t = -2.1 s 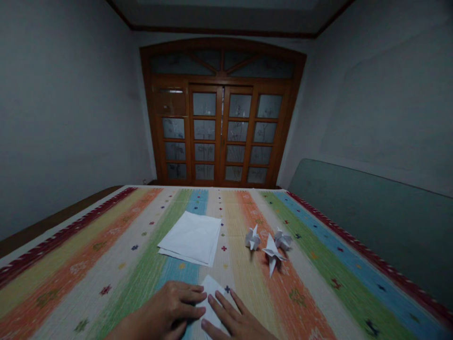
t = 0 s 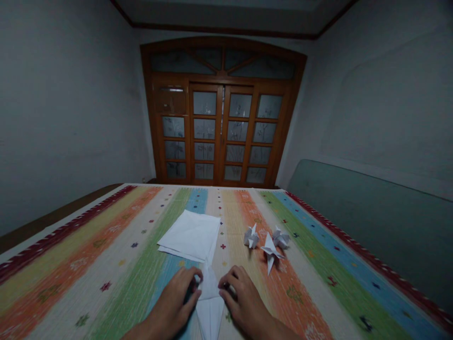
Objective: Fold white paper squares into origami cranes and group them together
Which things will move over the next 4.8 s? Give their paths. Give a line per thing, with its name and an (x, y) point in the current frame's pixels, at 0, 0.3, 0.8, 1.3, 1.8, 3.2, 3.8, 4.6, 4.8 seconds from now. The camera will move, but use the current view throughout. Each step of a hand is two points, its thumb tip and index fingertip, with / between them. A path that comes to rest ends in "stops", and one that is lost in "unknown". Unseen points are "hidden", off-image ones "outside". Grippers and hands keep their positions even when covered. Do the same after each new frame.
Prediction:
partly folded white origami paper: (210, 302) (210, 301) (211, 301) (211, 298) (212, 294) (202, 307) (210, 292) (211, 296) (211, 296)
left hand: (198, 291)/(203, 279) (201, 297)/(200, 286) (200, 297)/(198, 292) (204, 289)/(200, 284) (194, 292)/(201, 297) (199, 302)/(203, 291) (198, 282)/(204, 276) (198, 292)/(199, 291) (197, 295)/(201, 297)
right hand: (225, 293)/(219, 290) (227, 295)/(221, 291) (227, 298)/(220, 288) (220, 297)/(218, 285) (232, 290)/(220, 294) (224, 316)/(213, 315) (227, 303)/(217, 308) (226, 296)/(219, 287) (226, 297)/(215, 298)

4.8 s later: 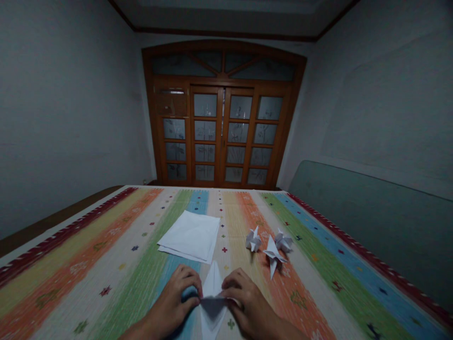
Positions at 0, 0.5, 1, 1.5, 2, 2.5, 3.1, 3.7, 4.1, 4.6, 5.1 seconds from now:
left hand: (198, 299)/(202, 302) (192, 307)/(211, 308) (200, 311)/(215, 315) (211, 322)/(214, 315) (203, 310)/(209, 305) (202, 302)/(207, 302) (201, 301)/(207, 309) (198, 301)/(203, 305) (199, 302)/(197, 303) (198, 298)/(207, 309) (185, 303)/(204, 314)
right hand: (228, 302)/(217, 303) (224, 311)/(215, 311) (229, 306)/(217, 308) (222, 327)/(215, 316) (225, 314)/(217, 315) (230, 307)/(219, 305) (222, 322)/(219, 316) (226, 310)/(227, 314) (226, 305)/(226, 310) (226, 306)/(225, 307) (220, 317)/(212, 314)

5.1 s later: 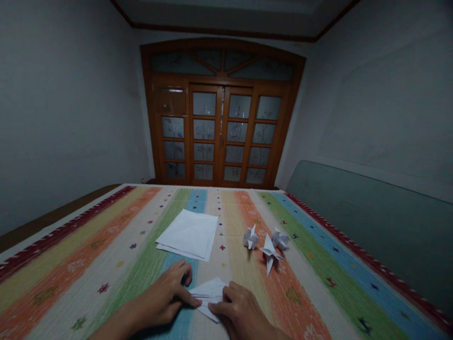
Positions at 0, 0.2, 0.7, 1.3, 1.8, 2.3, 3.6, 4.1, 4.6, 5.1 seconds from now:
left hand: (183, 300)/(201, 310) (179, 298)/(195, 310) (178, 301)/(191, 307) (197, 301)/(199, 290) (198, 301)/(211, 287) (200, 297)/(206, 292) (191, 294)/(201, 297) (195, 301)/(201, 300) (195, 301)/(201, 301) (198, 303)/(202, 302)
right hand: (217, 313)/(209, 311) (218, 317)/(212, 312) (227, 316)/(225, 323) (225, 312)/(213, 269) (223, 304)/(215, 285) (224, 293)/(218, 289) (223, 319)/(217, 306) (220, 315)/(216, 305) stops

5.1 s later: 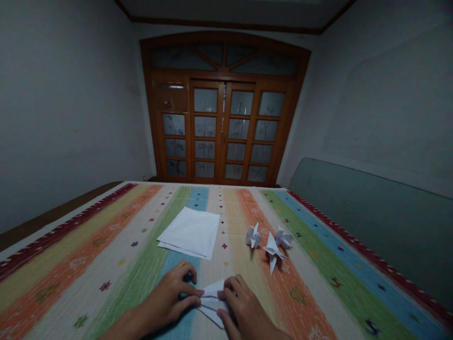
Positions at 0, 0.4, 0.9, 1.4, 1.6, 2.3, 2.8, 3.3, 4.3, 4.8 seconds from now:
right hand: (224, 313)/(217, 300) (223, 312)/(216, 301) (226, 315)/(217, 302) (228, 312)/(216, 303) (228, 311)/(216, 304) (227, 310)/(222, 307) (225, 306)/(222, 307) (225, 303)/(222, 307) (221, 307)/(211, 302) (221, 306)/(211, 300)

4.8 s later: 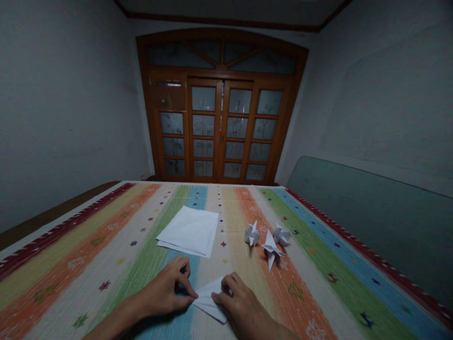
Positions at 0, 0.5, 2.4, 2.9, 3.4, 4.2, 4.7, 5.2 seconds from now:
partly folded white origami paper: (211, 298) (216, 298) (210, 298) (208, 297) (213, 293) (214, 296) (215, 293) (216, 289)
left hand: (191, 300)/(198, 302) (204, 322)/(216, 310) (195, 295)/(199, 308) (192, 294)/(189, 314) (201, 304)/(196, 297) (200, 300)/(199, 299) (204, 291)/(207, 295) (189, 286)/(206, 286)
right hand: (221, 303)/(211, 298) (224, 299)/(219, 301) (215, 296)/(212, 291) (213, 307)/(213, 292) (230, 300)/(222, 272) (225, 304)/(217, 283) (231, 299)/(220, 281) (229, 284)/(224, 292)

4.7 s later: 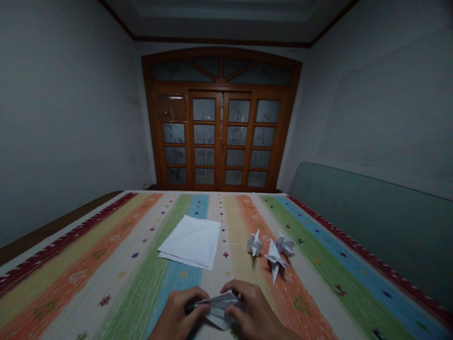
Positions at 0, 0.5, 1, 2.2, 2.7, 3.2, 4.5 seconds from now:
partly folded white origami paper: (218, 308) (219, 303) (219, 304) (220, 299) stops
left hand: (206, 306)/(210, 311) (191, 300)/(209, 300) (196, 322)/(211, 310) (207, 308)/(209, 307) (205, 307)/(210, 307) (202, 305)/(207, 311) (197, 314)/(209, 316)
right hand: (235, 314)/(223, 295) (233, 298)/(228, 307) (237, 317)/(228, 315) (230, 304)/(228, 308) (232, 303)/(231, 308) (231, 308)/(223, 308) (240, 320)/(229, 315)

